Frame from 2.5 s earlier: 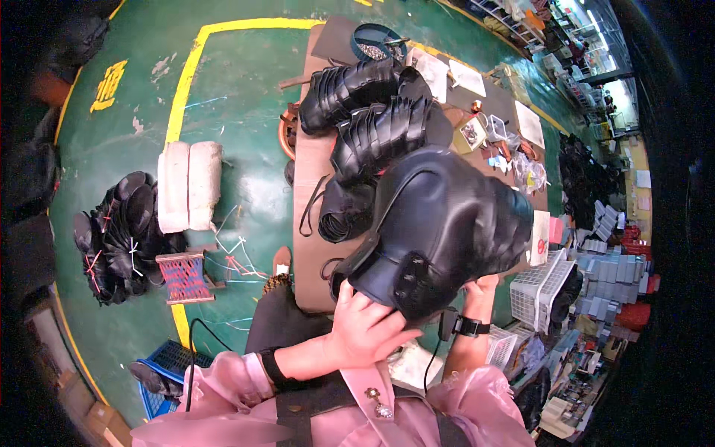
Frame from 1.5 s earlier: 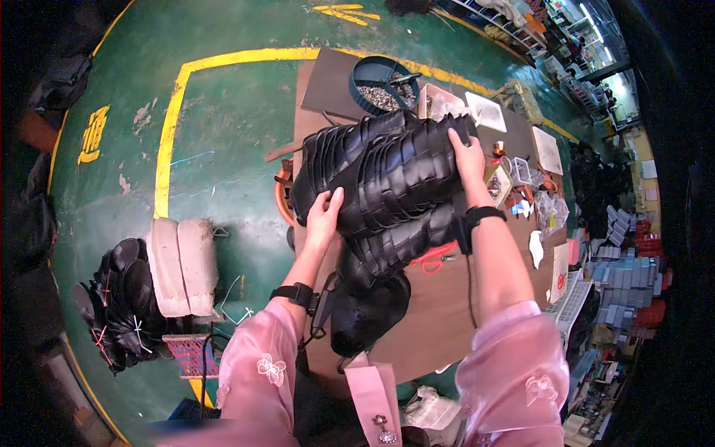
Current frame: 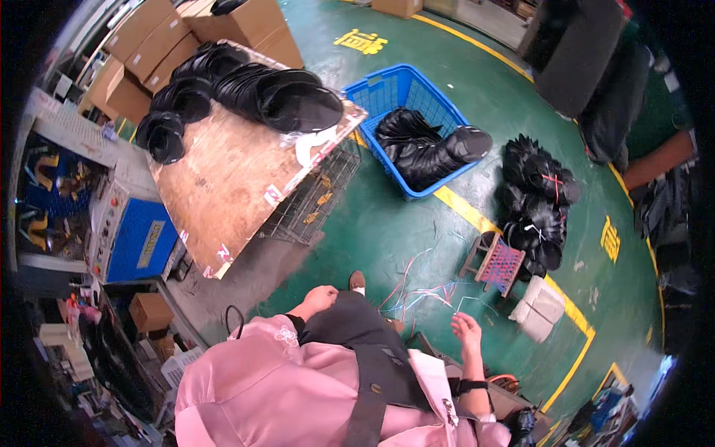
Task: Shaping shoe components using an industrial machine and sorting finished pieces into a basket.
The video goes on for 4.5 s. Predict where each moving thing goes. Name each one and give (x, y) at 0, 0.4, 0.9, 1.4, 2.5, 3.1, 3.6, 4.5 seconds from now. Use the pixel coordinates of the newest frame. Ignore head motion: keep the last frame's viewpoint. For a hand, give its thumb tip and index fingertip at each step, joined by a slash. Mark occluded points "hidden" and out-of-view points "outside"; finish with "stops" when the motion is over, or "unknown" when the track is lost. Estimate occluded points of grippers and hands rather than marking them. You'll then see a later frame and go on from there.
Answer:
stack of black shoe uppers: (404, 125) (404, 125) (404, 125) (404, 125) (389, 120) (393, 131) (396, 126) (400, 128)
small stack of black shoe uppers: hidden hidden hidden (392, 151) (392, 151) (392, 151) (391, 149) (385, 135)
left hand: (336, 296)/(339, 294) (314, 263)/(317, 261) (378, 187)/(382, 187) (379, 150)/(373, 155) (362, 130)/(361, 129) (373, 146)/(365, 146) (390, 162)/(387, 158) (386, 143)/(386, 145)
right hand: (459, 319)/(457, 315) (405, 253)/(401, 249) (424, 165)/(421, 165) (448, 129)/(447, 129) (401, 133)/(402, 132) (404, 147)/(404, 146) (413, 141)/(411, 137) (384, 135)/(372, 125)

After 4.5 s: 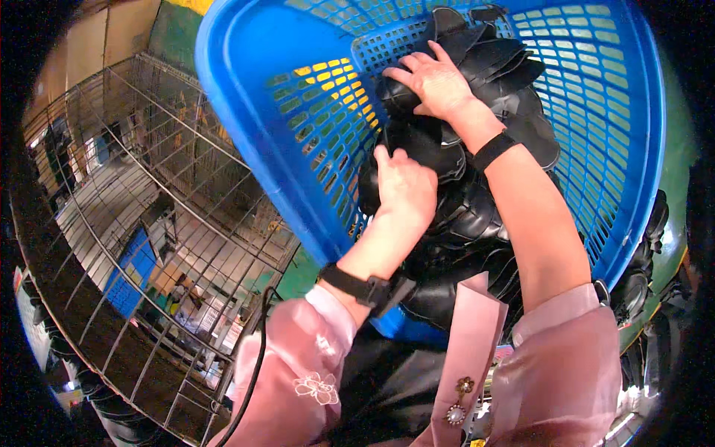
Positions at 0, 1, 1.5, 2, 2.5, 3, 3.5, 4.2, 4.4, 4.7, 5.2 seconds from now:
stack of black shoe uppers: (475, 84) (495, 80) (500, 75) (484, 74) (478, 69) (478, 59) (501, 81) (497, 91) (488, 95) (493, 92) (497, 97)
small stack of black shoe uppers: (419, 156) (394, 97) (395, 98) (390, 75) (390, 74) (398, 55) (379, 80) (396, 111) (400, 116) (404, 110) (397, 99)
left hand: (416, 187)/(415, 184) (365, 102)/(341, 101) (388, 115)/(375, 94) (389, 76)/(365, 82) (368, 71)/(372, 69) (377, 58)/(377, 57) (364, 163)/(365, 130) (382, 137)/(384, 131) (389, 145)/(388, 140) (392, 143)/(388, 140) (380, 130)/(375, 123)
right hand: (422, 108)/(389, 70) (431, 90)/(404, 65) (435, 97)/(412, 59) (533, 94)/(530, 95) (475, 113)/(474, 93) (483, 52)/(476, 54) (537, 119)/(526, 88) (487, 132)/(481, 120) (478, 134)/(475, 129) (493, 117)/(488, 102) (515, 154)/(509, 139)

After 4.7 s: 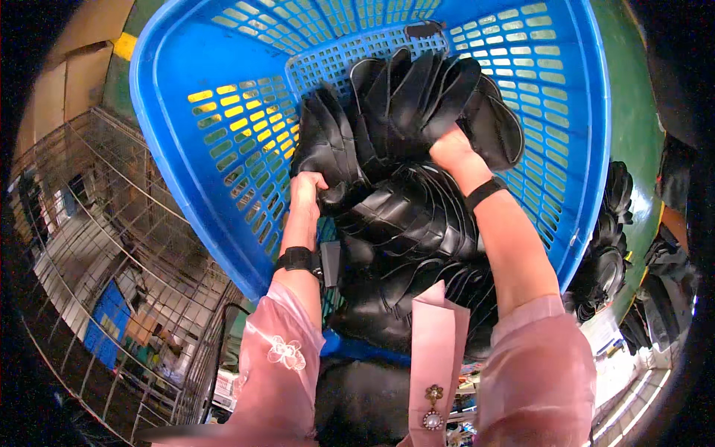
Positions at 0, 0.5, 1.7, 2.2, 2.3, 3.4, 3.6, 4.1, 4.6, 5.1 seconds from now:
stack of black shoe uppers: (416, 114) (418, 118) (386, 149) stops
long stack of black shoe uppers: hidden hidden (92, 337) (92, 337) (89, 339) (97, 416) hidden hidden (525, 390) (400, 56)
left hand: (323, 181)/(320, 178) (310, 170)/(306, 163) outside/(355, 442) (105, 426)/(101, 420) unknown
right hand: (422, 138)/(415, 124) (450, 171)/(442, 157) (455, 322)/(457, 297) outside (146, 446)/(136, 419) unknown

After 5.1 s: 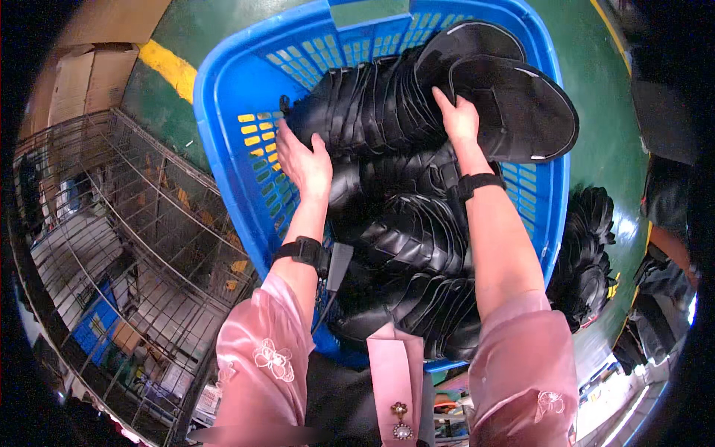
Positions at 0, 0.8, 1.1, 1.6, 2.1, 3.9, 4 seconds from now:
long stack of black shoe uppers: (413, 106) (404, 140) stops
stack of black shoe uppers: (39, 290) (39, 290) (39, 290) (39, 290) (39, 290) (49, 298) (51, 303)
left hand: (321, 134)/(286, 120) (418, 327)/(417, 307) outside/(394, 434) outside (175, 426)/(173, 419) (28, 285)/(31, 270) (30, 287)/(33, 273)
right hand: (441, 91)/(450, 101) (472, 239)/(465, 234) (431, 376)/(424, 362) outside (144, 437)/(143, 431) (47, 331)/(45, 315) (50, 336)/(47, 319)

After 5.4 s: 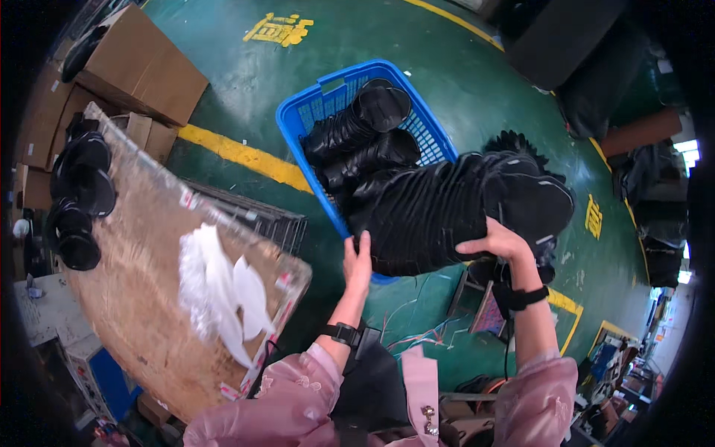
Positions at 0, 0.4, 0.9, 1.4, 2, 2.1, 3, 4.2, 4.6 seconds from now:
stack of black shoe uppers: (452, 212) (387, 157) (384, 164) (384, 164) hidden hidden hidden hidden hidden
left hand: (361, 235)/(357, 236) (347, 181)/(328, 178) (414, 264)/(414, 258) (372, 386)/(371, 374) outside outside outside unknown
right hand: (461, 253)/(454, 225) (398, 166)/(396, 159) (427, 214)/(423, 207) (389, 315)/(386, 310) (247, 430)/(247, 425) (234, 427)/(233, 423) outside outside outside/(113, 439)

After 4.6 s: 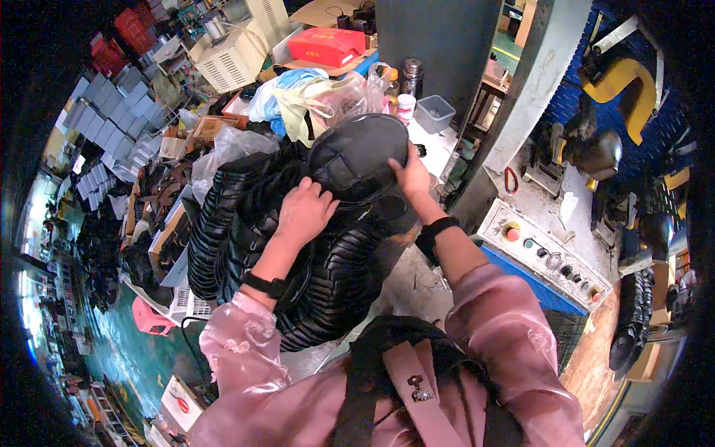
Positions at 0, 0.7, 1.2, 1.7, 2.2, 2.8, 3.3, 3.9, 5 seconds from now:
single black shoe upper: (357, 156) (399, 107) (545, 204) (585, 260) (567, 282) (564, 266) (600, 241) (594, 167) (608, 161)
left hand: (335, 204)/(325, 203) (317, 194)/(308, 162) (448, 226)/(458, 221) (526, 295)/(530, 292) (529, 322)/(529, 311) (532, 305)/(533, 293) (573, 240)/(573, 232) (584, 106)/(589, 111) (611, 113)/(610, 101)
right hand: (390, 164)/(411, 146) (433, 111)/(437, 112) (576, 213)/(588, 204) (535, 316)/(542, 303) (540, 325)/(546, 313) (543, 313)/(539, 304) (590, 262)/(588, 251) (620, 129)/(610, 127) (622, 130)/(627, 122)

